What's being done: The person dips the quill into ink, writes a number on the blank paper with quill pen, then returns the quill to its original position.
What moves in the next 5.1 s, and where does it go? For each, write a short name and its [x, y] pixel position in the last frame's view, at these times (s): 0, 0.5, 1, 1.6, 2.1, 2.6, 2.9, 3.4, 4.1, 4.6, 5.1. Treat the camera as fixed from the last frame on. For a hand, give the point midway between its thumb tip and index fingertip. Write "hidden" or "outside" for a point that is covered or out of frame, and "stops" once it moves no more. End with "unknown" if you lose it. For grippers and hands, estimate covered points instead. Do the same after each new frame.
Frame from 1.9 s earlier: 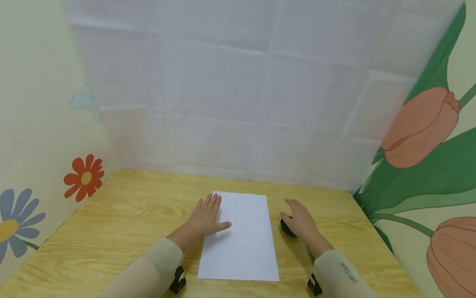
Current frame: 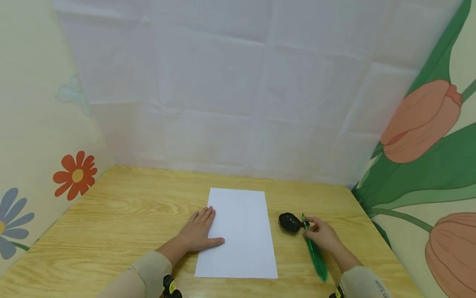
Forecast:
green feather quill pen: [313, 247] [314, 246] [313, 242] [307, 239] [293, 225] [304, 223] [315, 209] [319, 200] [324, 204] [321, 211] [319, 213]
right hand: [296, 225] [296, 226] [298, 220] [294, 215] [293, 212] [294, 211] [292, 208] [292, 208] [291, 208] [288, 211] [285, 214]

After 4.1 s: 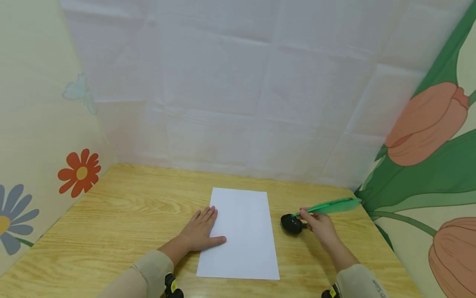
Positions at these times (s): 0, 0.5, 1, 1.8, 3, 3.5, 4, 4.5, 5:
green feather quill pen: [326, 207] [324, 214] [322, 216] [319, 217] [288, 209] [278, 204] [276, 201] stops
right hand: [292, 209] [290, 212] [287, 215] [288, 221] [254, 206] [246, 203] stops

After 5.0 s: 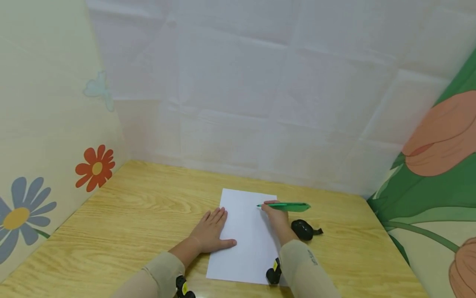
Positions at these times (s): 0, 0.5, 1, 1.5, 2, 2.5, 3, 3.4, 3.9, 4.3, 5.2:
green feather quill pen: [284, 206] [283, 206] [282, 206] [282, 206] [280, 206] [279, 206] [278, 206] [277, 206] stops
right hand: [254, 206] [254, 207] [253, 207] [253, 207] [252, 207] [251, 207] [250, 208] [249, 208] [247, 208] stops

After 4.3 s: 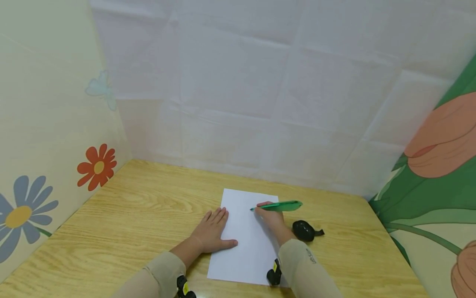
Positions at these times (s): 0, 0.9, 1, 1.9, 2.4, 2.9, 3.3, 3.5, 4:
right hand: [247, 209] [246, 210] [246, 210] [244, 212] [243, 213] [242, 214] stops

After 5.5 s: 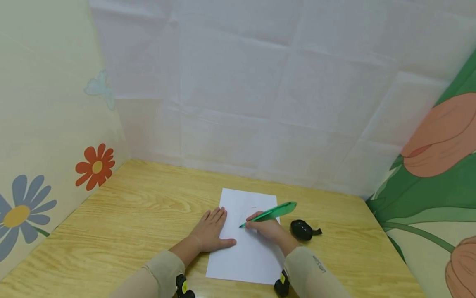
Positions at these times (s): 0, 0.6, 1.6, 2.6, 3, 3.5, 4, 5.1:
green feather quill pen: [269, 214] [269, 216] [269, 219] [270, 221] [272, 223] [273, 224] [275, 225] [280, 226]
right hand: [238, 224] [238, 227] [239, 232] [241, 236] [242, 237] [244, 240] [246, 241] [251, 242]

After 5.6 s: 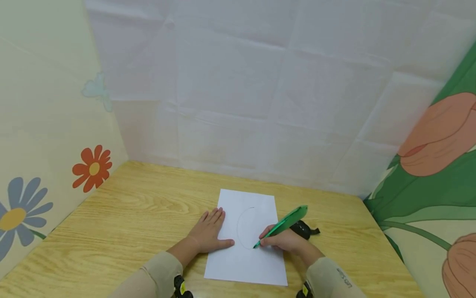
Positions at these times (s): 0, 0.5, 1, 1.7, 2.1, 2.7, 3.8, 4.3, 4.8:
green feather quill pen: [281, 226] [284, 225] [285, 225] [288, 222] [288, 222] [288, 221] [287, 219] stops
right hand: [252, 241] [254, 240] [256, 239] [258, 236] [258, 235] [258, 232] [256, 227] stops

